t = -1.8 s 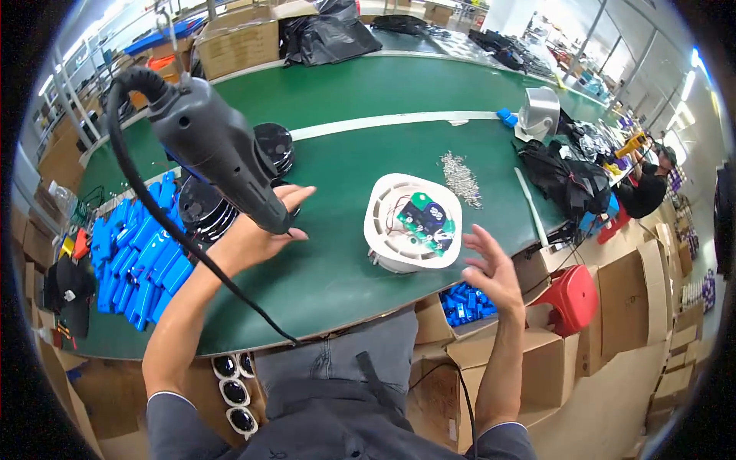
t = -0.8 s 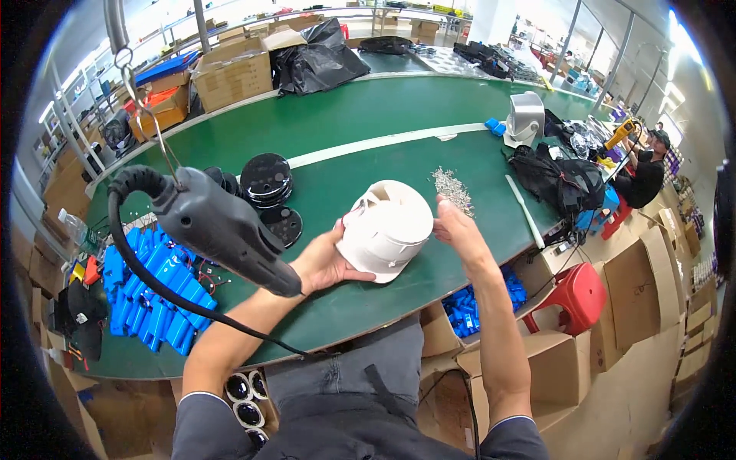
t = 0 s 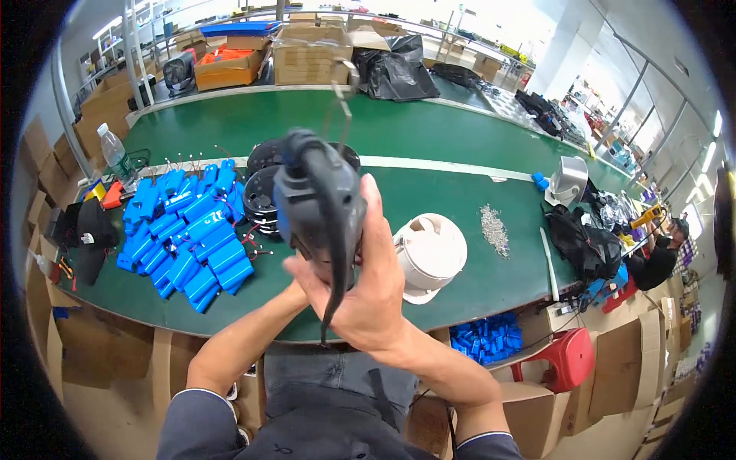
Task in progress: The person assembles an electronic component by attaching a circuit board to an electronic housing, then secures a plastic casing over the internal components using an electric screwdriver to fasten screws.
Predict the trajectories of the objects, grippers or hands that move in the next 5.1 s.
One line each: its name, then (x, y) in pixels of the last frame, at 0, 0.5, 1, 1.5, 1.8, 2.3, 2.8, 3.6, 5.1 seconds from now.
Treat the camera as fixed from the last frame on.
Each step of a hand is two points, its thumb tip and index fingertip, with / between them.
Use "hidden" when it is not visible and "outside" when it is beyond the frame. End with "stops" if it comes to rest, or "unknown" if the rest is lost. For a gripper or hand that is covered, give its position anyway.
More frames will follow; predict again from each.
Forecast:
white plastic fan housing with circuit board: (429, 256) (418, 259) (403, 256) (398, 250) (397, 250) (397, 250) (398, 251) (398, 256) (418, 234)
dark grey electric screwdriver: (320, 213) (565, 245) (549, 247) (518, 253) (516, 252) (518, 240) (518, 241) (553, 252) (516, 235)
left hand: (346, 227)/(346, 214) (440, 263)/(455, 223) (439, 259)/(433, 220) (426, 282)/(438, 227) (423, 280)/(437, 227) (422, 281)/(437, 227) (425, 280)/(436, 227) (407, 284)/(446, 241) (422, 259)/(433, 209)
right hand: (296, 266)/(366, 180) (513, 246)/(542, 210) (489, 255)/(507, 206) (475, 244)/(492, 225) (475, 244)/(491, 225) (476, 235)/(490, 217) (472, 235)/(488, 218) (508, 247)/(527, 225) (456, 232)/(474, 210)

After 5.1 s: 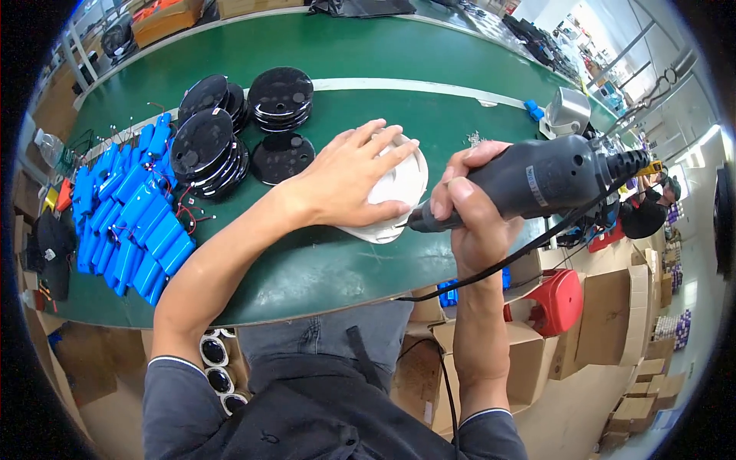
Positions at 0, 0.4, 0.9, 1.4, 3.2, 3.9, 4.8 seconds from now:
white plastic fan housing with circuit board: (388, 190) (386, 189) (384, 189) (380, 194) (375, 194) (383, 212) (387, 208)
dark grey electric screwdriver: (523, 182) (518, 176) (526, 187) (550, 196) (526, 188) (554, 222) (533, 216)
right hand: (447, 183)/(474, 150) (438, 173)/(462, 148) (455, 184)/(473, 157) (492, 189)/(516, 160) (453, 190)/(483, 154) (489, 230)/(522, 190) (463, 217)/(495, 185)

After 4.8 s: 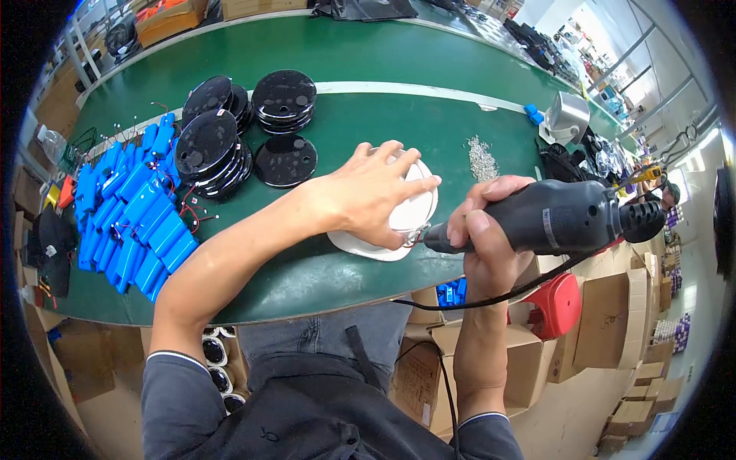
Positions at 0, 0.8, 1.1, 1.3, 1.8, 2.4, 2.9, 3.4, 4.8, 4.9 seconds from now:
dark grey electric screwdriver: (531, 219) (539, 222) (598, 262) (578, 239) (566, 230) (625, 344) (115, 108) stops
left hand: (395, 238)/(434, 179) (394, 237)/(431, 176) (369, 234)/(439, 194) (380, 240)/(435, 182) (395, 239)/(446, 189) (347, 196)/(346, 186) (308, 224)/(311, 220) (285, 247)/(284, 241) (298, 253)/(309, 248) (289, 228)/(293, 213)
right hand: (463, 219)/(495, 188) (462, 210)/(493, 181) (517, 236)/(536, 195) (495, 224)/(530, 194) (486, 220)/(520, 187) (546, 304)/(567, 217) (338, 261)/(345, 237) (326, 254)/(334, 249) (486, 152)/(486, 144) (488, 158)/(494, 147)

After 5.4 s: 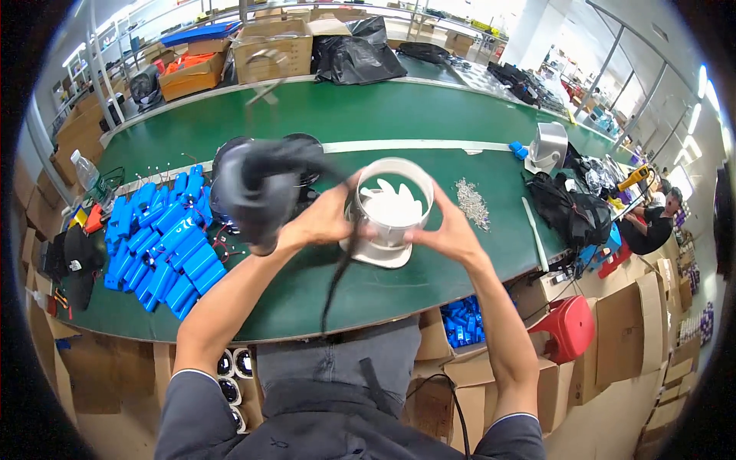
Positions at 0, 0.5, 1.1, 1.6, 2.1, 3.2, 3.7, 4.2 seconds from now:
white plastic fan housing with circuit board: (389, 214) (393, 209) (389, 212) (411, 190) (412, 154) (359, 103) stops
left hand: (377, 240)/(374, 168) (376, 234)/(365, 162) (373, 241)/(362, 180) (386, 185)/(373, 186) (391, 131)/(391, 155) (302, 109)/(295, 80) (155, 168)/(161, 131) (153, 422)/(149, 419)
right hand: (403, 239)/(426, 175) (404, 238)/(427, 174) (400, 245)/(415, 201) (432, 188)/(426, 203) (432, 136)/(429, 166) (338, 154)/(349, 146) (395, 189)/(397, 186) (396, 231)/(400, 224)

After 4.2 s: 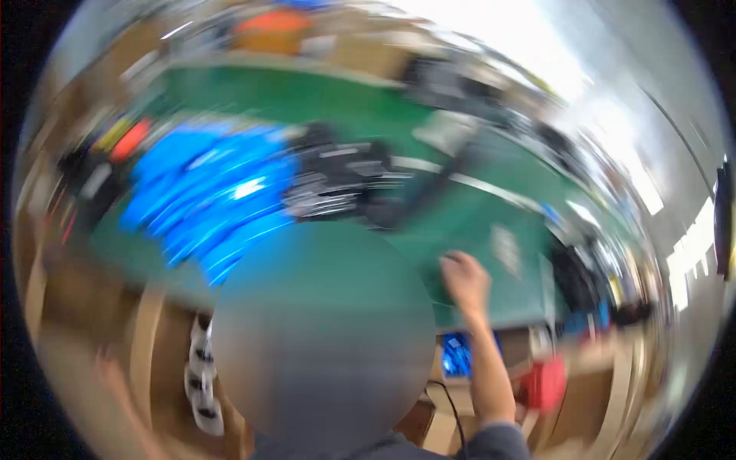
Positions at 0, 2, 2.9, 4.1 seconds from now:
white housing with black round panel: hidden (194, 377) (386, 188) (461, 268)
long white flat pry tool: hidden hidden (554, 293) (525, 312)
left hand: (119, 365)/(114, 360) (203, 398)/(202, 393) (325, 186)/(334, 175) (452, 300)/(486, 265)
right hand: (447, 259)/(451, 254) (473, 266)/(481, 265) (548, 305)/(554, 305) (525, 347)/(527, 330)

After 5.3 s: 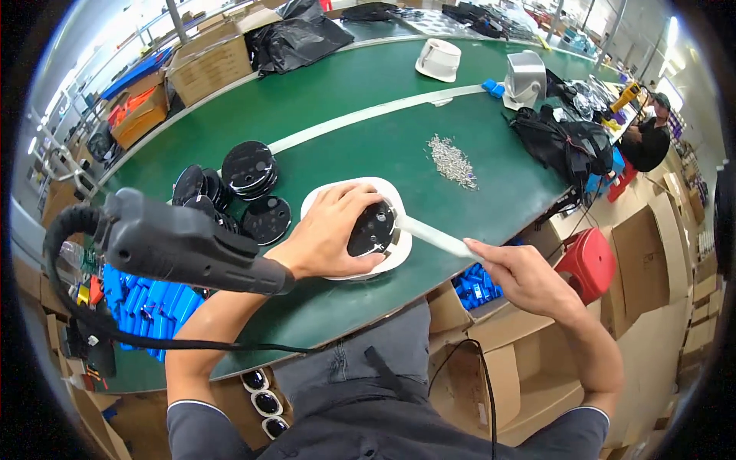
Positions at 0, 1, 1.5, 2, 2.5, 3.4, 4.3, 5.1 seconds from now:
white housing with black round panel: (357, 228) (356, 230) (365, 231) stops
long white flat pry tool: (446, 240) (443, 235) (456, 248) (454, 265) (448, 272) (448, 269) (452, 272) (443, 277)
left hand: (374, 256)/(380, 198) (370, 264)/(380, 203) (395, 262)/(389, 204) (376, 272)/(395, 208) (376, 270)/(397, 212) (376, 268)/(391, 208) (374, 270)/(399, 204) (369, 272)/(401, 214)
right hand: (487, 264)/(470, 241) (489, 249)/(465, 229) (491, 272)/(477, 251) (498, 301)/(487, 270) (492, 314)/(480, 277) (489, 301)/(474, 269) (497, 301)/(485, 272) (488, 313)/(477, 277)

